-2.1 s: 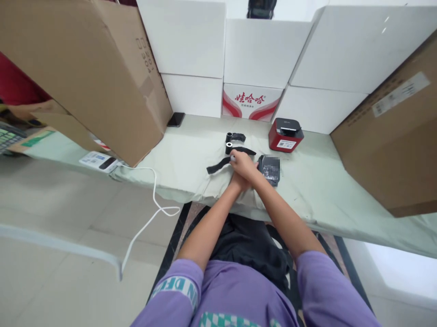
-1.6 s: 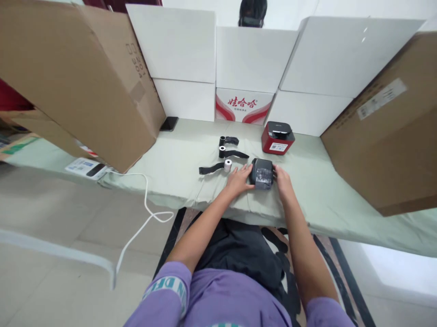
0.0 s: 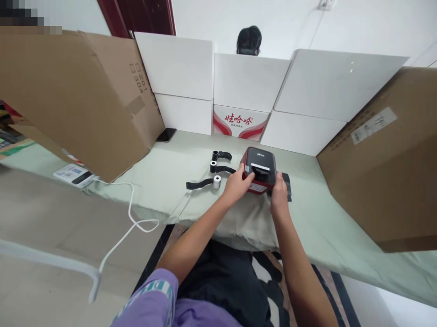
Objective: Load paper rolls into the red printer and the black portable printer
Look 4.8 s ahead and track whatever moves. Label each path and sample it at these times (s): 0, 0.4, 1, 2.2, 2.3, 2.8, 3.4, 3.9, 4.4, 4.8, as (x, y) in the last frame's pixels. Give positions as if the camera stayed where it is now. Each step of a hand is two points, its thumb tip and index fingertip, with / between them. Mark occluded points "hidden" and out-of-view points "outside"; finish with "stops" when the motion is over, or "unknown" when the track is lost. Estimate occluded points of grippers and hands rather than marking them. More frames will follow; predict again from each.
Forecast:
red printer with dark lid: (259, 170) (258, 182) (258, 181) (257, 181) (258, 182) (257, 185) (258, 182) stops
paper roll with black tail: hidden hidden hidden hidden hidden (257, 181) (259, 179) (262, 175) (222, 147) (216, 152)
left hand: (253, 172)/(249, 163) (247, 182)/(246, 173) (244, 181)/(245, 170) (245, 180)/(247, 171) (245, 180)/(247, 171) (245, 180)/(247, 170) (257, 177)/(262, 174) (259, 183)/(262, 176) (225, 152)/(225, 146) (218, 155)/(217, 153)

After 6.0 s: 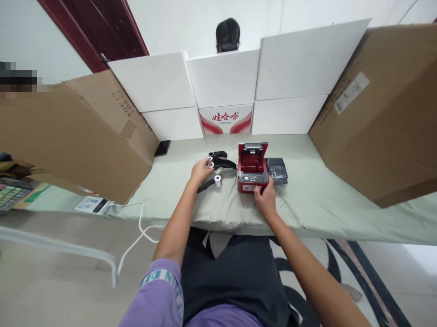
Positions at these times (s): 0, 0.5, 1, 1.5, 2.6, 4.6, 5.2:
red printer with dark lid: (253, 171) (253, 172) (252, 172) (252, 171) (253, 171) (254, 143) (256, 144)
paper roll with black tail: (210, 164) (244, 159) (253, 165) (252, 167) hidden hidden hidden
left hand: (214, 169)/(212, 167) (248, 164)/(248, 157) (249, 168)/(257, 167) (253, 147)/(256, 142) (248, 175)/(250, 164) unknown
right hand: (256, 186)/(266, 173) (256, 186)/(266, 173) (256, 186)/(266, 173) (256, 186)/(266, 173) (255, 186)/(265, 174) (260, 148)/(263, 141) (285, 162)/(278, 162)

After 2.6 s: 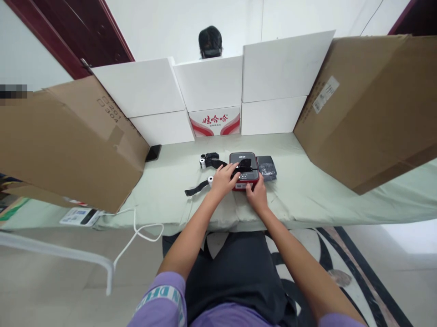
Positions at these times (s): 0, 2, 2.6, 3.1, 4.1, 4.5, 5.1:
red printer with dark lid: (244, 171) (243, 144) stops
black portable printer: (267, 168) (267, 168) (264, 169) (246, 183) stops
right hand: (247, 185)/(255, 173) (249, 149)/(252, 141) (273, 160)/(267, 161) (258, 174)/(253, 171) (259, 174)/(253, 171) (258, 175)/(255, 171) (260, 175)/(257, 170)

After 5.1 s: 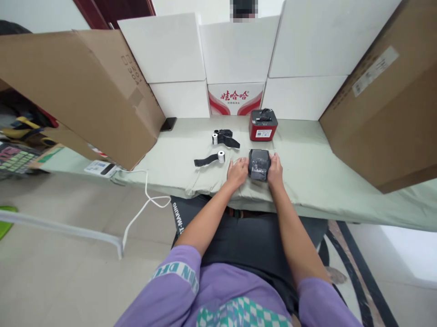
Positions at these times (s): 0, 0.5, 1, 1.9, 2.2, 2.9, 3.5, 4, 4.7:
black portable printer: (259, 164) (259, 164) (258, 165) (257, 162) (255, 160) (252, 154) (245, 147) stops
paper roll with black printed tail: hidden hidden hidden hidden hidden (260, 158) (261, 156) (262, 123) (221, 141)
left hand: (248, 161)/(250, 160) (239, 169)/(251, 160) (240, 168)/(250, 160) (237, 164)/(245, 155) (236, 162)/(243, 154) (238, 162)/(245, 155) (239, 162)/(246, 159) stops
right hand: (274, 155)/(272, 153) (277, 155)/(275, 153) (277, 155)/(273, 154) (286, 158)/(279, 157) (279, 156)/(274, 152) (267, 143)/(265, 145) (260, 161)/(260, 156) (259, 134)/(263, 124) (220, 142)/(218, 136)

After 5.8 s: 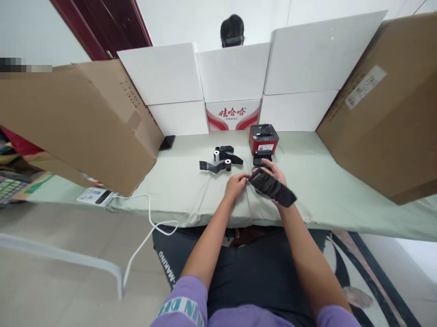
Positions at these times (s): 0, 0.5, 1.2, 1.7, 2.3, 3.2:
black portable printer: (262, 166) (262, 166) (263, 176) (262, 178) (263, 182) (282, 170)
paper roll with black tail: (264, 174) (266, 164) (265, 171) hidden hidden hidden
right hand: (262, 172)/(261, 160) (266, 166)/(262, 161) (269, 157)/(268, 149) (265, 173)/(264, 179) (260, 179)/(259, 177) (274, 179)/(294, 166)

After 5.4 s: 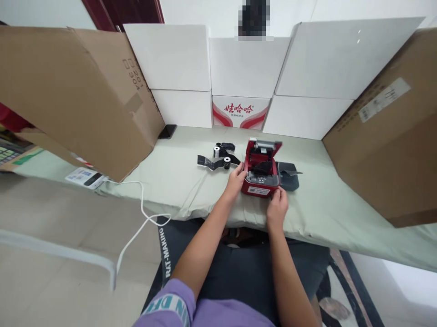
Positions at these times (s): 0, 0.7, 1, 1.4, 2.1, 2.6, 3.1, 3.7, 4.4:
paper roll with black tail: (261, 168) (262, 164) (262, 159) (220, 128) (210, 143) (212, 143) stops
paper roll with black tail: (216, 152) (216, 152) (216, 152) (216, 152) (216, 152) (217, 151) (220, 125) (261, 168) (260, 171)
left hand: (246, 173)/(246, 161) (253, 166)/(258, 165) (254, 166)/(260, 165) (226, 126)/(223, 124) (209, 147)/(207, 139) (219, 151)/(216, 148) (223, 122)/(227, 122) (260, 171)/(264, 170) (265, 153)/(264, 154)

